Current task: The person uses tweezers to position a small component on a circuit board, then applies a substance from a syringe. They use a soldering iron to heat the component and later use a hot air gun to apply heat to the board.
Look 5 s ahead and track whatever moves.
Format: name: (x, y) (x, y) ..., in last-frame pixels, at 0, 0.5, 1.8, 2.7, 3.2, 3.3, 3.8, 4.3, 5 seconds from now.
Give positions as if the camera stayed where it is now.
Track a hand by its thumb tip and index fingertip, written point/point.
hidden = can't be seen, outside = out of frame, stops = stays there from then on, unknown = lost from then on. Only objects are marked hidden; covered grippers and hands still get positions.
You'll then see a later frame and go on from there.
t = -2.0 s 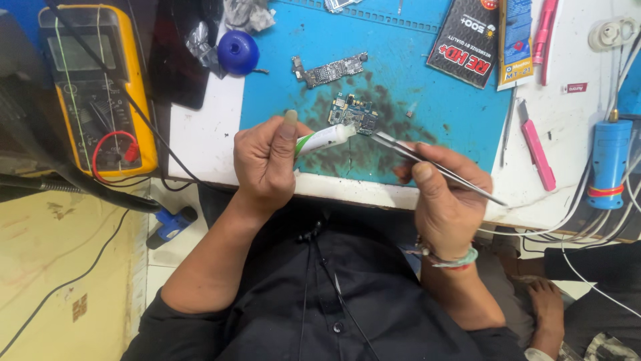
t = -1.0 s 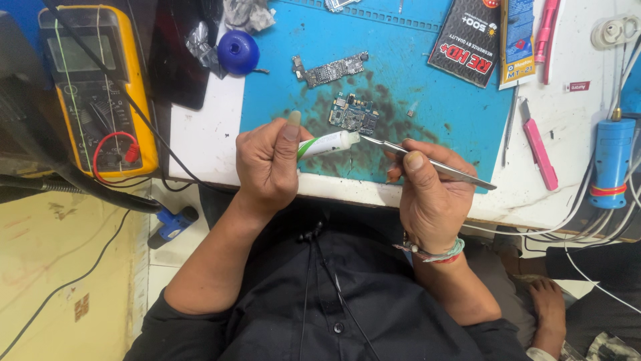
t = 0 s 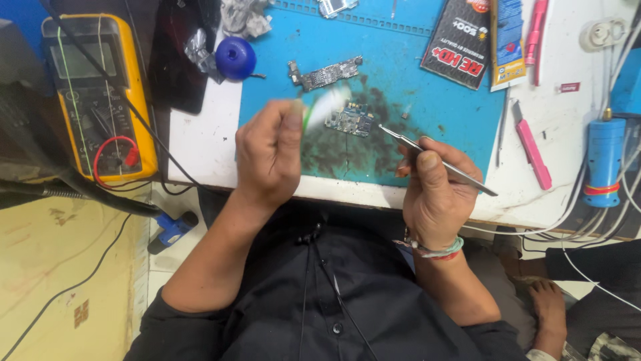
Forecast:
syringe with green and white label: (319, 110) (308, 50) stops
metal tweezers: (439, 160) (398, 165) (393, 163) (467, 153) (451, 156) (437, 166) (437, 177) (419, 178) (415, 177)
left hand: (297, 107)/(303, 110) (330, 123)/(322, 100) (338, 138)/(333, 119) (328, 139)/(329, 98) (331, 141)/(327, 108) (332, 141)/(328, 109) (336, 143)/(334, 115) (8, 195)/(78, 156) (3, 146)/(59, 125)
right hand: (429, 156)/(426, 140) (380, 154)/(385, 141) (376, 151)/(379, 139) (442, 144)/(451, 128) (431, 149)/(438, 133) (421, 158)/(424, 145) (420, 167)/(423, 153) (402, 163)/(414, 148) (400, 165)/(410, 149)

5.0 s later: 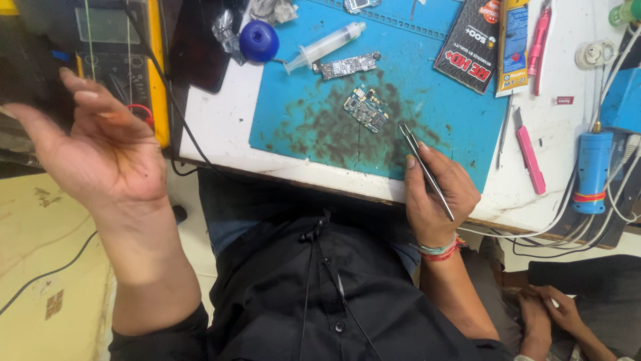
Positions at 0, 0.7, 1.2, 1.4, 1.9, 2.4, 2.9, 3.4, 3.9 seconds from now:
metal tweezers: (427, 171) (425, 168) (430, 169) (442, 165) (432, 147) (419, 150) stops
black and yellow hot air gun: (40, 85) (31, 69) (101, 101) (138, 118) (268, 92) (338, 35) (322, 36) (325, 39) (325, 40)
left hand: (13, 114)/(74, 97) outside/(50, 57) outside/(6, 147) outside/(22, 147) (321, 68)/(292, 90) outside/(335, 15) outside/(315, 14) outside/(319, 17) outside/(320, 18)
right hand: (412, 160)/(424, 144) (412, 156)/(424, 142) (415, 155)/(426, 142) (422, 156)/(431, 142) (408, 142)/(412, 126) (398, 145)/(402, 131) stops

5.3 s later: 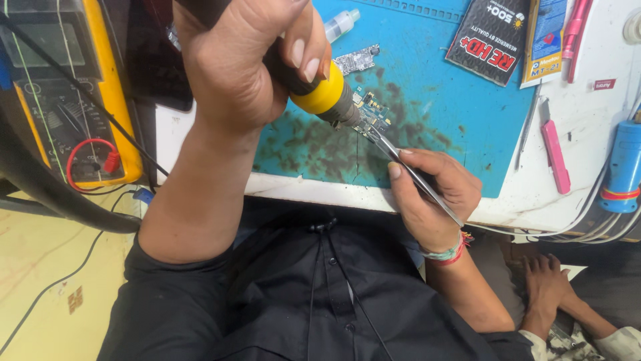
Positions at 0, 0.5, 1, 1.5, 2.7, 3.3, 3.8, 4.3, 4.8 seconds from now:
left hand: (287, 3)/(303, 25) (292, 2)/(305, 34) (294, 4)/(308, 33) (293, 6)/(309, 30) (293, 0)/(307, 30) outside/(303, 37) outside/(300, 36) outside/(279, 39) outside/(283, 38)

